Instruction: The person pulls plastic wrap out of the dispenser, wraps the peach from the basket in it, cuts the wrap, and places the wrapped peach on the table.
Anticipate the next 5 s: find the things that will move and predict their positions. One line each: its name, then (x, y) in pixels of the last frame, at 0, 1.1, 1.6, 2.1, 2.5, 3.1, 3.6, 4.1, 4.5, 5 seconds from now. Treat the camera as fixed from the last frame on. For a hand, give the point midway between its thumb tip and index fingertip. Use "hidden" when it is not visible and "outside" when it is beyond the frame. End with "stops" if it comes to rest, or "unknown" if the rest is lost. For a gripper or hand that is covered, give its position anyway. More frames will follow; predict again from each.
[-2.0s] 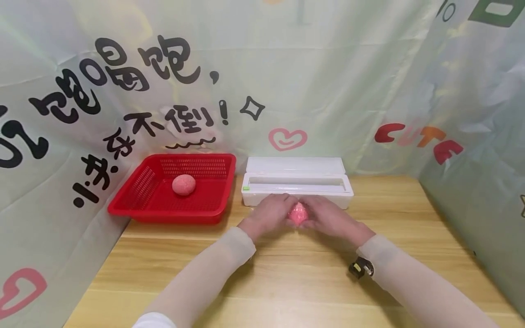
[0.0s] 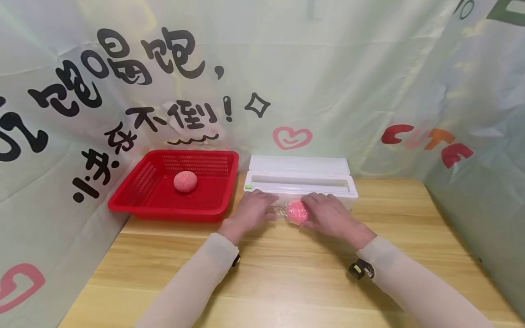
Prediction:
left hand: (283, 209) (252, 187) stops
right hand: (307, 214) (308, 218) (306, 214) (280, 194) (257, 187) (253, 188) (256, 189) (261, 188) (267, 188) (272, 189)

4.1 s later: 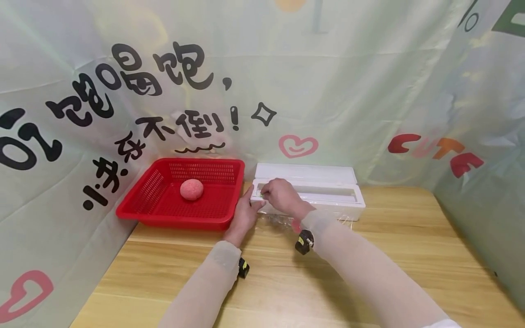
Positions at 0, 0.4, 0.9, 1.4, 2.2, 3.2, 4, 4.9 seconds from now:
right hand: (266, 196) (272, 196) (277, 196) (283, 197) (292, 197) (297, 197) (306, 198) (326, 199)

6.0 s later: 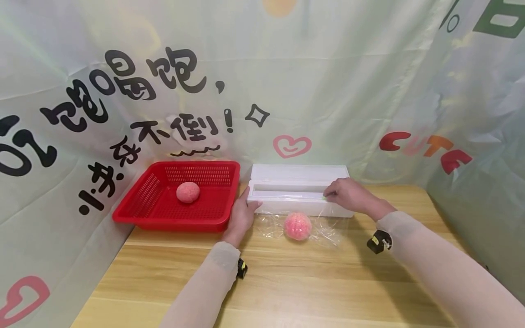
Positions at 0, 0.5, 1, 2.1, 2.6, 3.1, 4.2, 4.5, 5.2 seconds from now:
pink peach: (298, 227) (298, 227) (298, 227) (298, 227) (294, 227) (293, 229) (296, 250) (299, 249) (301, 244)
clear plastic wrap sheet: (298, 228) (298, 228) (298, 228) (298, 228) (288, 225) (289, 226) (286, 246) (299, 249) (311, 244)
right hand: (330, 199) (337, 199) (351, 200) (339, 197) (296, 230) (295, 231) (299, 253) (300, 253) (318, 223)

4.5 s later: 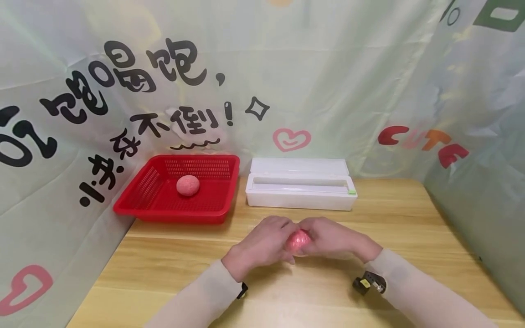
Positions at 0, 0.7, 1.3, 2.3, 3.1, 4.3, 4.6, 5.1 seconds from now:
pink peach: (299, 241) (300, 236) (301, 232) (307, 231) (302, 224) (284, 215) (288, 216) (290, 219)
clear plastic wrap sheet: (299, 241) (310, 237) (291, 230) (289, 231) (293, 230) (304, 214) stops
left hand: (304, 244) (304, 233) (296, 222) (270, 217) (320, 216) (294, 215) (297, 217) (299, 219)
right hand: (299, 246) (317, 216) (306, 234) (311, 234) (306, 227) (350, 202) (337, 196) (339, 194)

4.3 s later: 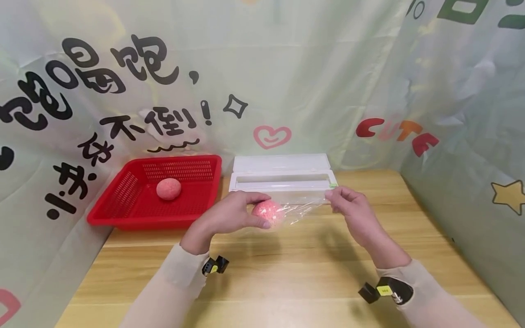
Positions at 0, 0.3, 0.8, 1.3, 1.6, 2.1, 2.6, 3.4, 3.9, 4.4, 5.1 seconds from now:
pink peach: (267, 214) (270, 215) (273, 217) (269, 202) (281, 204) (283, 209) (280, 208) (280, 210) (279, 214) (281, 221) (277, 220)
clear plastic wrap sheet: (287, 211) (289, 212) (290, 214) (276, 201) (290, 194) (282, 209) (281, 204) (286, 203) (288, 204) (290, 214) (288, 213)
left hand: (276, 213) (279, 216) (281, 217) (275, 200) (283, 201) (277, 197) (286, 207) (287, 209) (287, 213) (288, 219) (281, 222)
right hand: (331, 197) (319, 191) (320, 190) (327, 189) (290, 203) (290, 207) (289, 205) (293, 197) (295, 192) (300, 195) (307, 191)

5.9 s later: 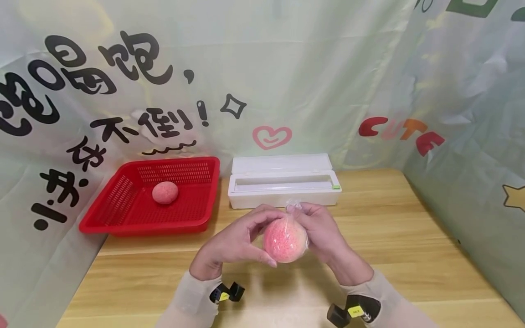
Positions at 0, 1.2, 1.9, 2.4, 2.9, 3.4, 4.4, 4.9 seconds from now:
pink peach: (285, 240) (288, 224) (286, 224) (287, 226) (281, 222) (270, 218) (270, 216) (280, 210)
clear plastic wrap sheet: (288, 232) (289, 214) (287, 212) (288, 211) (280, 214) (270, 211) (270, 210) (279, 204)
left hand: (287, 241) (295, 224) (297, 222) (294, 213) (284, 208) (274, 204) (271, 203) (285, 209)
right hand: (291, 213) (293, 209) (298, 203) (302, 205) (295, 202) (279, 215) (280, 209) (288, 205)

